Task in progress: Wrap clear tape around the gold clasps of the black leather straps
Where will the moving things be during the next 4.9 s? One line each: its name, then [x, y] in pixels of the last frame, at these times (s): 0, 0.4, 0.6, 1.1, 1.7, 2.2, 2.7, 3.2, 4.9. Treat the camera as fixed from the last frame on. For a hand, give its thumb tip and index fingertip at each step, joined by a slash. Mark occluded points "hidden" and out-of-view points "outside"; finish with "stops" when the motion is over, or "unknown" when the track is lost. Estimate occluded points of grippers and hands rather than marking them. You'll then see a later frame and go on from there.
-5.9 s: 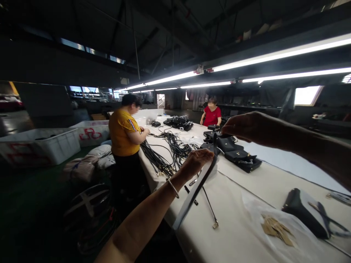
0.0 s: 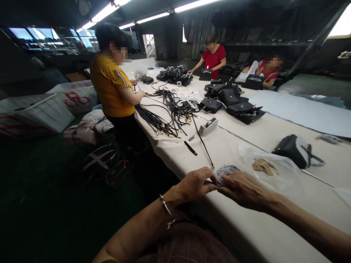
black strap in a translucent sleeve: [227, 174] [209, 178] [194, 174] [183, 151] [188, 153] [193, 152] [189, 150] [194, 154] hidden
left hand: [217, 190]/[217, 185] [208, 182]/[208, 173] [190, 179]/[194, 175] [178, 159]/[177, 161] [185, 158]/[184, 161] [189, 157]/[189, 160] [190, 157]/[189, 161] [189, 156]/[191, 159] unknown
right hand: [218, 190]/[227, 191] [207, 181]/[213, 192] [190, 182]/[202, 186] [177, 155]/[179, 162] [188, 158]/[185, 156] [194, 154]/[194, 157] [191, 145]/[191, 141] [221, 152]/[219, 153] unknown

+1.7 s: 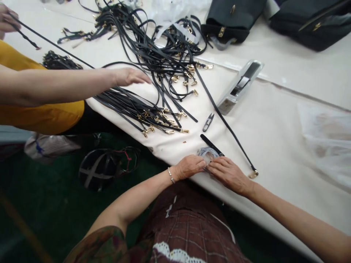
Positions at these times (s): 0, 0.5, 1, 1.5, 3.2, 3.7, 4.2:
black strap in a translucent sleeve: [207, 156] [218, 156] [209, 151] [218, 155] hidden hidden hidden
left hand: [206, 170]/[204, 168] [213, 167]/[212, 167] [214, 164]/[212, 168] [212, 163]/[216, 165] unknown
right hand: [213, 172]/[205, 167] [225, 168]/[223, 170] [210, 141]/[207, 133] [286, 164]/[275, 158] unknown

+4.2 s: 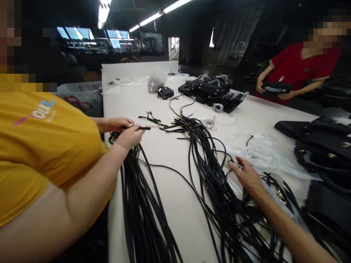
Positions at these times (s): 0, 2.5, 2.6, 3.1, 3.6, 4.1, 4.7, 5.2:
black strap in a translucent sleeve: hidden hidden hidden hidden [195, 203] [198, 212] hidden hidden
brown paper strip: hidden [182, 136] [182, 136] [192, 142] [205, 150] outside hidden hidden
right hand: [230, 163]/[235, 158] [178, 153]/[176, 155] [179, 149]/[178, 151] [185, 138]/[184, 141] [212, 157]/[213, 161] outside unknown

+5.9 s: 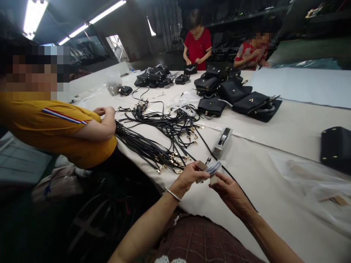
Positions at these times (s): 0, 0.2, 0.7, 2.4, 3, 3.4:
black strap in a translucent sleeve: [213, 169] [217, 166] [222, 173] [184, 150] [185, 146] [187, 143]
brown paper strip: [208, 174] [215, 172] [220, 182] [174, 140] [174, 135] [174, 131]
left hand: [210, 177]/[205, 171] [220, 179]/[211, 177] [214, 178]/[210, 183] [182, 150]/[182, 148] [180, 144]/[182, 144] [180, 140]/[183, 141]
right hand: [216, 178]/[211, 174] [218, 175]/[217, 173] [220, 180]/[218, 179] [219, 146]/[222, 148] [225, 149]/[225, 152] [225, 155]/[223, 158]

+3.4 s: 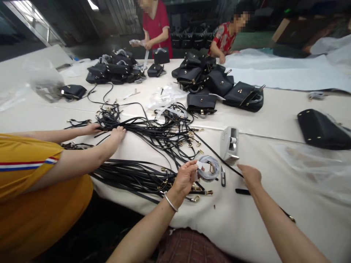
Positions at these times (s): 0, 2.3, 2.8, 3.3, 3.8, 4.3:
left hand: [200, 167]/[199, 163] [182, 171]/[184, 161] [176, 171]/[179, 168] [175, 175]/[176, 171] [175, 170]/[175, 169] [177, 160]/[179, 162]

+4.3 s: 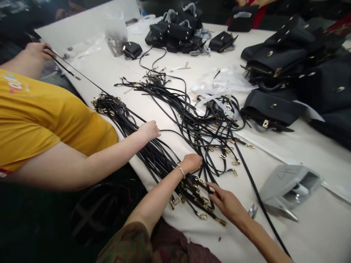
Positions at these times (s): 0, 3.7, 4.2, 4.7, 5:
long translucent plastic sleeve: [220, 104] [177, 221] hidden hidden outside
left hand: [200, 162]/[200, 165] outside unknown

